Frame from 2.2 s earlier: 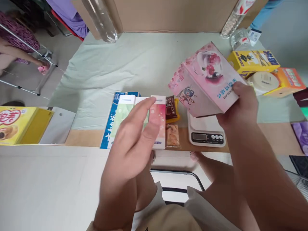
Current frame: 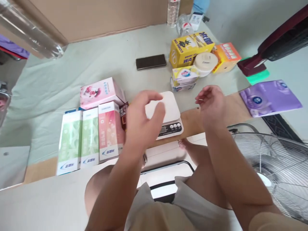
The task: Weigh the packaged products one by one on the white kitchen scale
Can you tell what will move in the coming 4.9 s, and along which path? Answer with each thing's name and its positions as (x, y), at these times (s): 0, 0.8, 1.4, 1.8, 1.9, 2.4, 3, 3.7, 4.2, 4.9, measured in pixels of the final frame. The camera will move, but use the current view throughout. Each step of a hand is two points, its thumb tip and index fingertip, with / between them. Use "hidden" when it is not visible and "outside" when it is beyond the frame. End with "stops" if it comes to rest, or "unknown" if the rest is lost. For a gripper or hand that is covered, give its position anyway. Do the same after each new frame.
yellow Safeguard soap box: (185, 74) (178, 83) (164, 107) (154, 114) (140, 120) (7, 152) (58, 134) (60, 128) stops
white and blue Safeguard soap box: (183, 85) (183, 85) (183, 85) (183, 85) (183, 85) (183, 85) (183, 85) (183, 85) (190, 77) (163, 111)
left hand: (160, 103)/(162, 102) (176, 94)/(174, 89) (163, 125)/(152, 111) (159, 128)/(151, 116) (144, 139)/(134, 127) (13, 171)/(14, 160) (55, 145)/(58, 138) (171, 107)/(174, 104) unknown
right hand: (212, 85)/(203, 92) (195, 82)/(187, 76) (177, 102)/(173, 92) (164, 108)/(157, 99) (154, 114)/(146, 101) (20, 139)/(6, 141) (40, 124)/(28, 125) unknown

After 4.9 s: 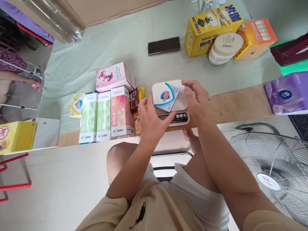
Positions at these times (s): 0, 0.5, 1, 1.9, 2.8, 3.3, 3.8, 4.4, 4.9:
white and blue Safeguard soap box: (168, 97) (108, 109) (53, 140) (76, 136) (77, 134) (75, 131) stops
purple tissue pack: (288, 94) (288, 94) (288, 94) (288, 94) (288, 94) (288, 94) (288, 94) (307, 87) outside
left hand: (175, 112)/(154, 94) (125, 129)/(95, 110) (67, 146)/(51, 141) (48, 131)/(73, 118) (67, 123)/(78, 114) (1, 175)/(25, 168) (185, 122)/(188, 131) outside outside
right hand: (185, 88)/(180, 85) (172, 100)/(164, 93) (110, 127)/(109, 126) (119, 117)/(112, 110) (113, 121)/(111, 115) (109, 128)/(115, 125) (222, 81)/(212, 98) outside outside

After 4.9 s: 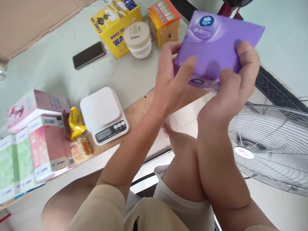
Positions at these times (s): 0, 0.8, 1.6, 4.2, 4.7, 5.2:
purple tissue pack: (218, 51) (53, 126) (13, 134) outside stops
round Dove jar: (138, 39) (138, 39) (138, 39) hidden (61, 100) (79, 114)
left hand: (193, 52)/(186, 54) (41, 161)/(51, 131) (2, 189)/(18, 135) unknown
right hand: (219, 75)/(225, 43) (93, 124)/(95, 94) (62, 140)/(52, 112) unknown

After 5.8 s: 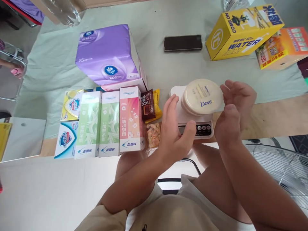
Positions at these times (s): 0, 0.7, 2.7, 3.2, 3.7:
round Dove jar: (202, 99) (202, 99) (55, 66) (92, 80) hidden
left hand: (195, 122)/(181, 95) (190, 114)/(182, 95) (34, 66)/(40, 71) (78, 78)/(80, 80) (51, 26)/(83, 34)
right hand: (223, 109)/(230, 86) (220, 108)/(235, 83) (57, 77)/(42, 50) (88, 89)/(85, 71) (139, 37)/(149, 40)

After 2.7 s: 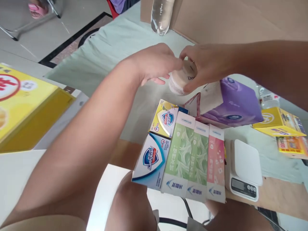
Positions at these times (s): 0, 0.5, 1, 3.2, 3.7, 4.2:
round Dove jar: (183, 76) (177, 93) hidden hidden hidden hidden
yellow WATER box: (279, 122) (279, 122) (279, 122) (291, 140) outside (278, 158)
left hand: (180, 71)/(179, 75) (174, 87)/(173, 90) outside unknown
right hand: (175, 83)/(178, 57) (168, 98)/(170, 80) (285, 109)/(270, 108) outside/(298, 156) outside outside/(306, 187)

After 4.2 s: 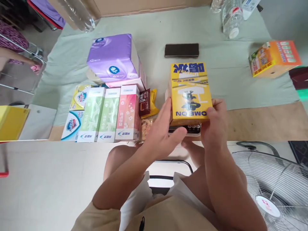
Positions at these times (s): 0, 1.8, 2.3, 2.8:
yellow WATER box: (189, 92) hidden outside (36, 114)

